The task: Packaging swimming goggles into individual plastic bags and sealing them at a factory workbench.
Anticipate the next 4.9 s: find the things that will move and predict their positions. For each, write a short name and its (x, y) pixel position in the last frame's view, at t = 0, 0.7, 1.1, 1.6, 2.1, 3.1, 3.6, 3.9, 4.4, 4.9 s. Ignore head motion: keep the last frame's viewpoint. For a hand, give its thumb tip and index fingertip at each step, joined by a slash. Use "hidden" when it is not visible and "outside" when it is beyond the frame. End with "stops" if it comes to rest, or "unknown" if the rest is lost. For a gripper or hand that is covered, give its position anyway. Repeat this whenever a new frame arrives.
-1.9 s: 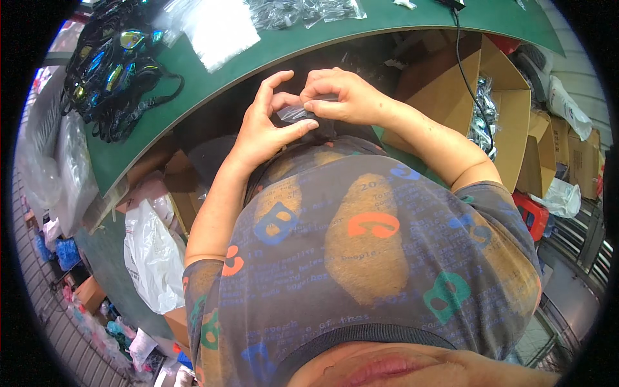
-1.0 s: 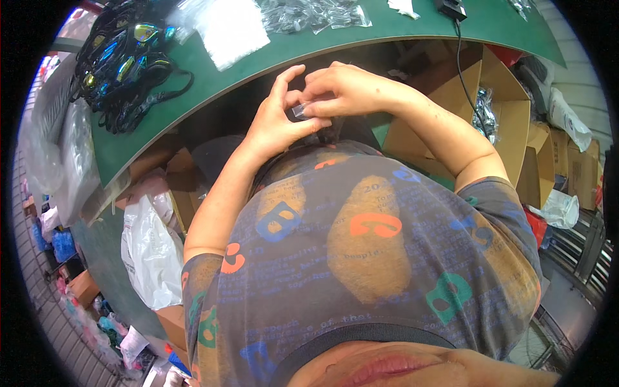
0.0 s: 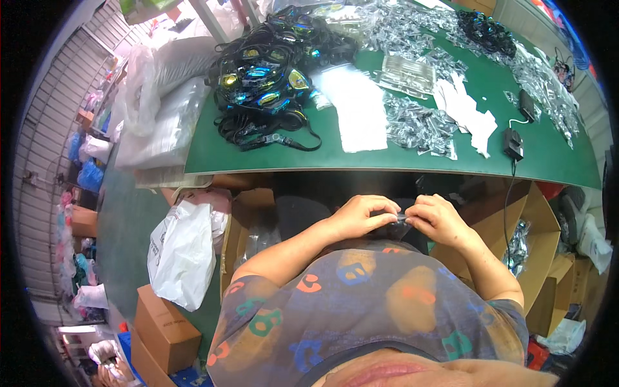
swimming goggles in a clear zip bag: (399, 223) (492, 243) (541, 264) hidden hidden hidden hidden hidden hidden hidden
black swimming goggles with mirrored lenses: hidden hidden hidden (236, 50) (328, 205) (328, 189) (321, 195) (329, 193) (344, 201) (346, 212)
clear plastic goggle insert: hidden hidden hidden hidden hidden (402, 73) (387, 150) (326, 186) (344, 203) (346, 207)
left hand: (393, 221)/(395, 215) (385, 182)/(385, 178) (256, 53)/(260, 50) (215, 52)/(211, 35) (328, 210)/(334, 205) (329, 196)/(328, 196) (324, 190)/(330, 189) (314, 187)/(335, 182) (344, 212)/(347, 196) (345, 213)/(353, 208)
right hand: (411, 223)/(410, 218) (530, 243)/(528, 240) (576, 238)/(582, 227) (474, 177)/(471, 146) (379, 197)/(377, 193) (418, 80)/(419, 81) (371, 138)/(375, 139) (342, 201)/(352, 201) (346, 210)/(360, 168) (396, 181)/(393, 163)

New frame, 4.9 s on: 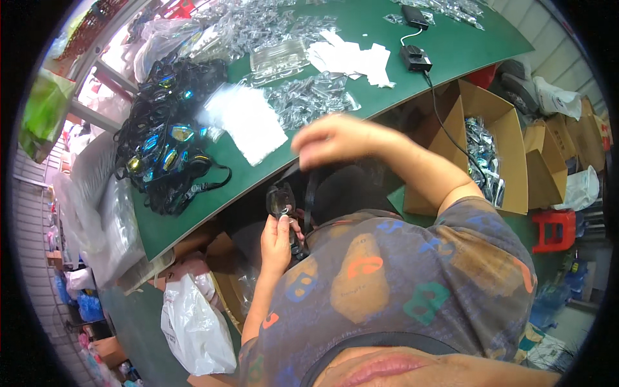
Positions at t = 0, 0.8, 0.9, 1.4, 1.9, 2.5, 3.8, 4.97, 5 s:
black swimming goggles with mirrored lenses: (287, 217) (292, 206) (291, 206) (298, 198) (300, 207) (303, 206) (298, 209) (302, 219) (301, 218)
clear plastic goggle insert: (285, 212) (289, 199) (289, 200) (293, 200) (298, 201) (300, 199) (293, 201) hidden hidden
small clear accessory packet: hidden (320, 33) (318, 32) (295, 210) (305, 222) (308, 220) (302, 220) hidden hidden
white paper slip: hidden hidden hidden hidden (375, 72) (378, 63) (288, 168) (290, 201) (290, 200)
left hand: (287, 218)/(292, 209) (290, 206)/(297, 198) (290, 206)/(297, 198) (297, 202)/(309, 198) (301, 211)/(308, 193) (312, 212)/(310, 191) (275, 203)/(308, 196) (288, 207)/(307, 199) (290, 208)/(306, 200)
right hand: (307, 164)/(297, 150) (320, 28)/(323, 28) (315, 29)/(318, 28) (321, 218)/(315, 217) (364, 84)/(365, 77) (385, 63)/(386, 60) (302, 150)/(293, 145) (313, 231)/(302, 220) (313, 231)/(301, 219)

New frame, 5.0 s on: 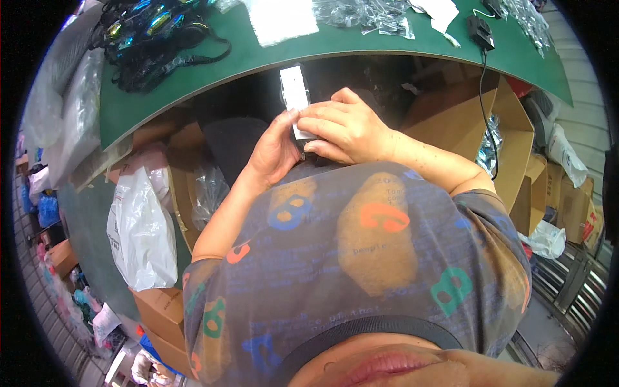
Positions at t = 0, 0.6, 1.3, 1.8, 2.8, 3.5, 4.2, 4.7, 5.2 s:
black swimming goggles with mirrored lenses: (301, 126) (285, 123) (295, 105) (292, 111) (307, 131) (332, 93) (338, 86) (325, 103) (313, 103)
white paper slip: (296, 99) (271, 89) (289, 100) (293, 95) (304, 104) hidden hidden hidden hidden
clear plastic zip bag: hidden hidden hidden hidden hidden (281, 3) (239, 27) outside outside
left hand: (291, 109)/(312, 106) (280, 117)/(295, 83) (288, 93)/(304, 82) (295, 106)/(310, 95) (307, 104)/(320, 135) (278, 58)/(276, 51) (223, 5)/outside outside outside
right hand: (311, 146)/(304, 126) (323, 87)/(300, 105) (282, 39)/(280, 21) (290, 65)/(273, 49) (332, 133)/(322, 114) (337, 121)/(332, 101) (335, 117)/(337, 101) (326, 132)/(323, 111) (318, 131)/(314, 117)

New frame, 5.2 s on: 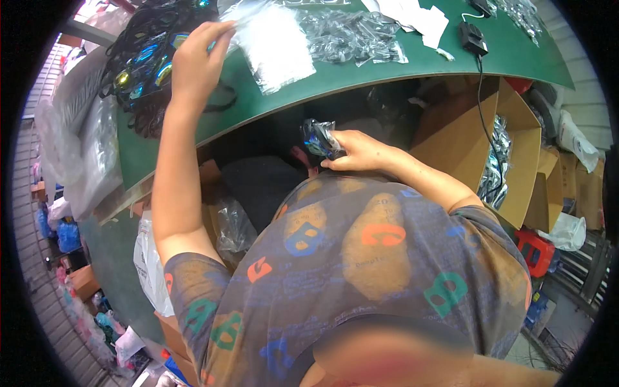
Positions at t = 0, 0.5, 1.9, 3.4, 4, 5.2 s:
black swimming goggles with mirrored lenses: (320, 139) (341, 122) (319, 152) (302, 140) (304, 137) (315, 147)
clear plastic zip bag: (246, 15) (295, 166) (312, 142) (286, 131) (296, 128) (299, 140)
left hand: (231, 33)/(233, 24) (294, 157)/(292, 160) (300, 147)/(298, 144) (299, 159)/(298, 155) (303, 158)/(302, 154) (299, 132)/(313, 136)
right hand: (328, 166)/(323, 153) (338, 155)/(339, 144) (332, 169)/(339, 150) (309, 160)/(313, 152) (311, 162)/(307, 149) (326, 159)/(317, 139)

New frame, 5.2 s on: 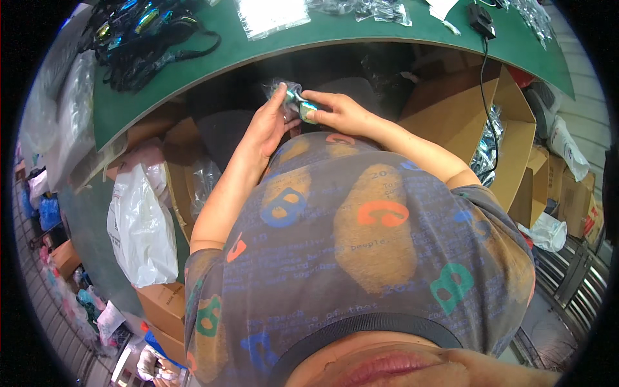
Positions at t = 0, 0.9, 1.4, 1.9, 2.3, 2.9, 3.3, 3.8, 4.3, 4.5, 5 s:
black swimming goggles with mirrored lenses: (299, 104) (286, 101) (287, 104) (287, 107) (286, 102) (282, 101) (285, 101) (309, 139) (305, 118) (306, 121) (303, 125)
clear plastic zip bag: (282, 96) (262, 92) (261, 90) (265, 95) (285, 104) (282, 105) (287, 106) (307, 142) (305, 119) (303, 122) (302, 125)
left hand: (283, 87)/(297, 93) (262, 105)/(260, 103) (274, 110)/(274, 105) (274, 110)/(273, 107) (281, 105)/(279, 101) (284, 114)/(276, 104) (282, 112)/(275, 115) (302, 143)/(286, 140) (308, 133)/(307, 125) (281, 116)/(280, 111) (300, 147)/(294, 121)
right hand: (310, 117)/(302, 96) (300, 117)/(293, 85) (300, 112)/(286, 98) (292, 103)/(287, 99) (284, 91)/(283, 87) (288, 107)/(286, 97) (301, 97)/(302, 92) (299, 106)/(298, 132) (304, 88)/(289, 113) (309, 86)/(300, 112) (305, 87)/(296, 115)

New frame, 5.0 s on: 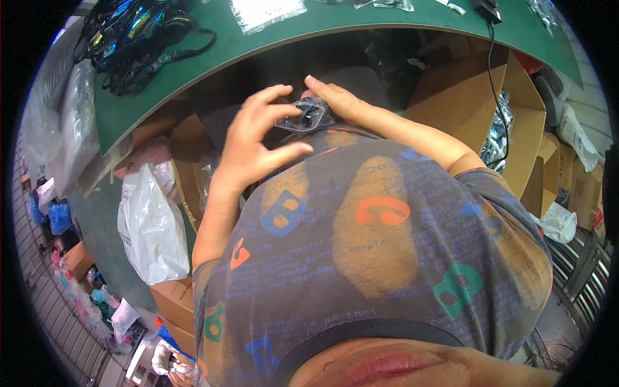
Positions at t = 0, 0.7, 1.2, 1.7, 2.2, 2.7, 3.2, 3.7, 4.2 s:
black swimming goggles with mirrored lenses: (307, 116) (321, 105) (318, 104) (310, 104) (300, 113) (316, 104) (319, 102) stops
clear plastic zip bag: (305, 116) (321, 99) (317, 97) (307, 103) (298, 112) (313, 98) (318, 96) stops
left hand: (303, 139)/(296, 113) (313, 99)/(312, 97) (303, 102)/(296, 103) (292, 126)/(290, 104) (278, 129)/(259, 126) (306, 92)/(301, 72) (314, 83)/(311, 76) stops
right hand: (307, 78)/(299, 106) (329, 79)/(327, 79) (333, 74)/(328, 81) (324, 81)/(320, 91) (318, 97)/(315, 99) (337, 78)/(331, 82) (344, 83)/(342, 72) (343, 77)/(343, 68) (339, 73)/(340, 68)

